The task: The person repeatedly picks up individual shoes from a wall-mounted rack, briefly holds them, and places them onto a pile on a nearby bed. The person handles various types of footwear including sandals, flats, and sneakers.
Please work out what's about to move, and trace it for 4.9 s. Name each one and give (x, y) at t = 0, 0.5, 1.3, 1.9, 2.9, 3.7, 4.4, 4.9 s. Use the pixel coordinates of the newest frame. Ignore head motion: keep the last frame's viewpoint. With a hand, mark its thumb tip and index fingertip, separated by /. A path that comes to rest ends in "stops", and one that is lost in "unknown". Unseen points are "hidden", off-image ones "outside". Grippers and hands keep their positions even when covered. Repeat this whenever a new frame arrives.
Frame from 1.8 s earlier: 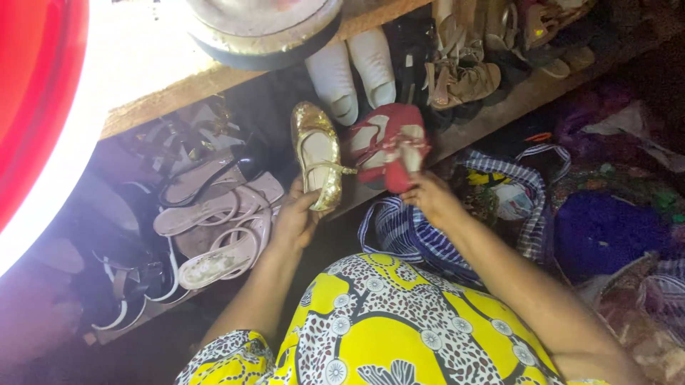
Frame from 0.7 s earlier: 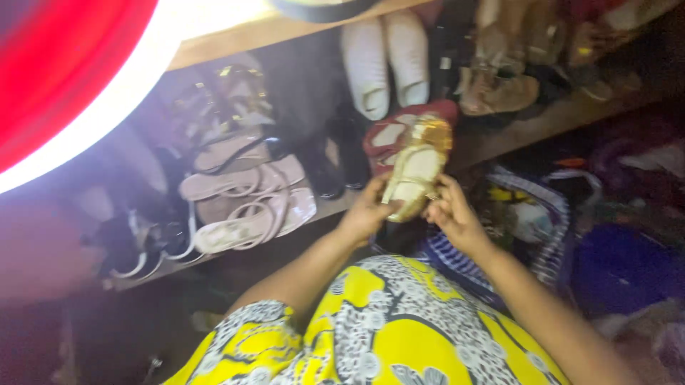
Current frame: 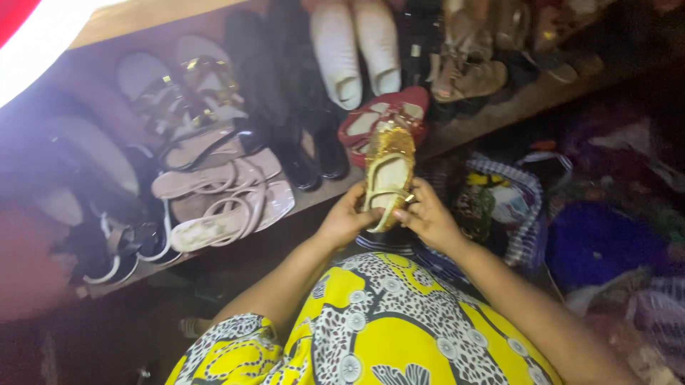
gold glitter strap shoe: (390, 174) (424, 175) (485, 216) (533, 284) outside outside outside hidden
left hand: (382, 211)/(378, 182) (407, 210)/(409, 182) (454, 238)/(469, 218) (486, 298)/(507, 279) outside outside outside (534, 368)/(550, 355)
right hand: (398, 214)/(403, 181) (422, 214)/(431, 186) (467, 248)/(486, 229) (505, 313)/(528, 298) outside outside outside outside/(541, 364)

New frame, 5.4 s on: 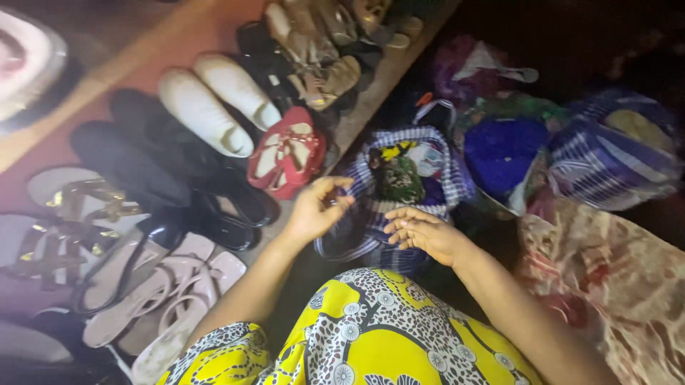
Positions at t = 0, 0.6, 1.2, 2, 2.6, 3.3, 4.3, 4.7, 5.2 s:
red shoe with beaded strap: (293, 152) (297, 144) (348, 155) (372, 155) (373, 151) (425, 181) (613, 359) outside (551, 380)
left hand: (348, 202)/(348, 184) (300, 182)/(295, 161) (360, 206)/(347, 187) (389, 194)/(372, 176) (381, 190)/(365, 165) (408, 220)/(408, 197) (571, 380)/(573, 354) outside outside/(535, 384)
right hand: (403, 223)/(389, 219) (333, 202)/(323, 200) (362, 188)/(352, 177) (392, 190)/(377, 173) (386, 188)/(377, 172) (418, 218)/(414, 205) outside/(580, 377) outside (533, 384)/(519, 381)

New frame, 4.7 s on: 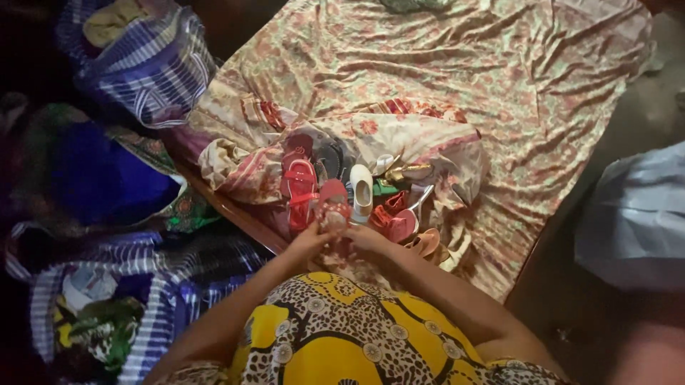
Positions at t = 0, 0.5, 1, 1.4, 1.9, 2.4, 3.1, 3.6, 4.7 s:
left hand: (337, 234)/(336, 227) (334, 222)/(337, 221) (342, 220)/(344, 212) (330, 226)/(332, 209) (207, 301)/(204, 276) outside outside outside outside
right hand: (336, 238)/(333, 237) (336, 225)/(335, 231) (342, 219)/(336, 223) (345, 217)/(334, 217) (228, 269)/(214, 273) outside outside outside outside

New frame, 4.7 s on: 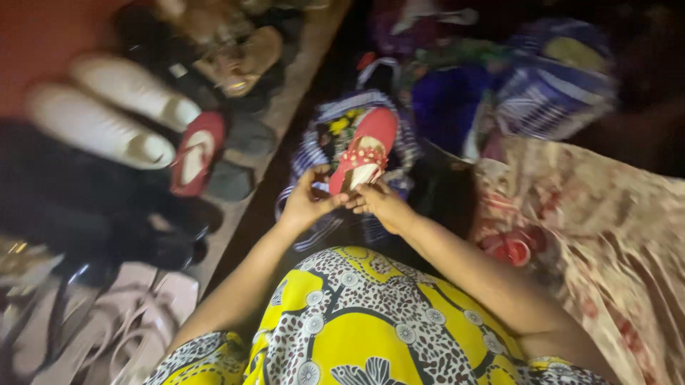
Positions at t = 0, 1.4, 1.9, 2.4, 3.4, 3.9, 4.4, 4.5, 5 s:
red shoe with beaded strap: (365, 153) (536, 371) (545, 370) stops
red shoe with plain strap and bow: (197, 154) (197, 154) (197, 154) (197, 154) (197, 154) (196, 153) (223, 149) (238, 142) (247, 165)
left hand: (342, 197)/(328, 171) (537, 365)/(512, 359) (541, 366)/(535, 367) (512, 260)/(512, 261) (243, 188)/(227, 174) (188, 193)/(186, 186) (260, 184)/(246, 182) (278, 184)/(265, 177) (286, 198)/(252, 194)
right hand: (359, 185)/(352, 183) (527, 366)/(500, 356) (541, 355)/(530, 348) outside/(682, 345) (287, 191)/(281, 180) (242, 190)/(238, 189) (258, 165)/(253, 171) (266, 167)/(258, 170) (280, 190)/(261, 185)

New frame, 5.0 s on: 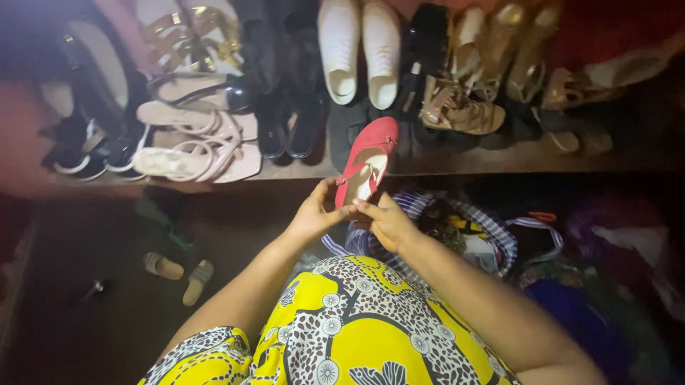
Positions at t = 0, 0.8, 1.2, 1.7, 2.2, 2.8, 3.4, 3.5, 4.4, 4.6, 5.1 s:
red shoe with plain strap and bow: (366, 165) (204, 180) (99, 239) (29, 347) outside outside outside outside outside hidden hidden
left hand: (353, 211)/(344, 181) (204, 242)/(192, 212) (113, 295)/(97, 275) outside/(55, 380) outside outside outside outside outside outside outside/(50, 354)
right hand: (358, 202)/(356, 184) (207, 224)/(207, 205) (115, 276)/(114, 265) (59, 367)/(59, 366) outside outside outside outside outside outside (85, 372)/(54, 367)

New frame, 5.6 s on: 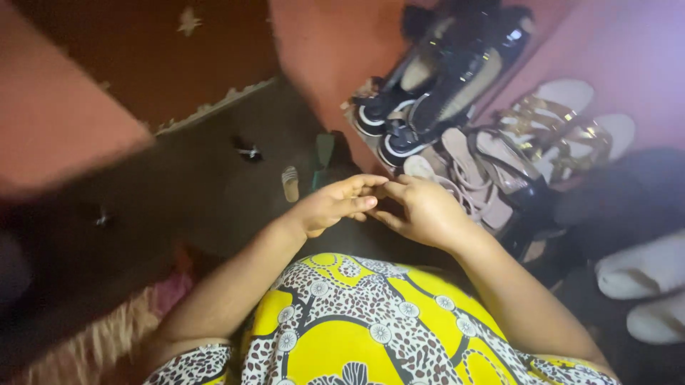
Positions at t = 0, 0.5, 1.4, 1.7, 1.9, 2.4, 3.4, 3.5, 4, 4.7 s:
black sandal with flower: (455, 83) (455, 83) (457, 93) (450, 85) (449, 101) (404, 118) (271, 193) (251, 208) (155, 335) outside
left hand: (372, 201)/(386, 184) (411, 148)/(422, 143) (421, 128)/(431, 109) (420, 120)/(429, 102) (410, 135)/(422, 120) (362, 155)/(376, 136) (290, 266)/(283, 238) (275, 283)/(267, 256) outside outside
right hand: (377, 218)/(378, 194) (421, 165)/(428, 153) (421, 141)/(439, 127) (421, 141)/(438, 129) (424, 140)/(428, 134) (379, 159)/(383, 150) (306, 248)/(298, 237) (292, 262)/(283, 253) (215, 366)/(200, 364) outside

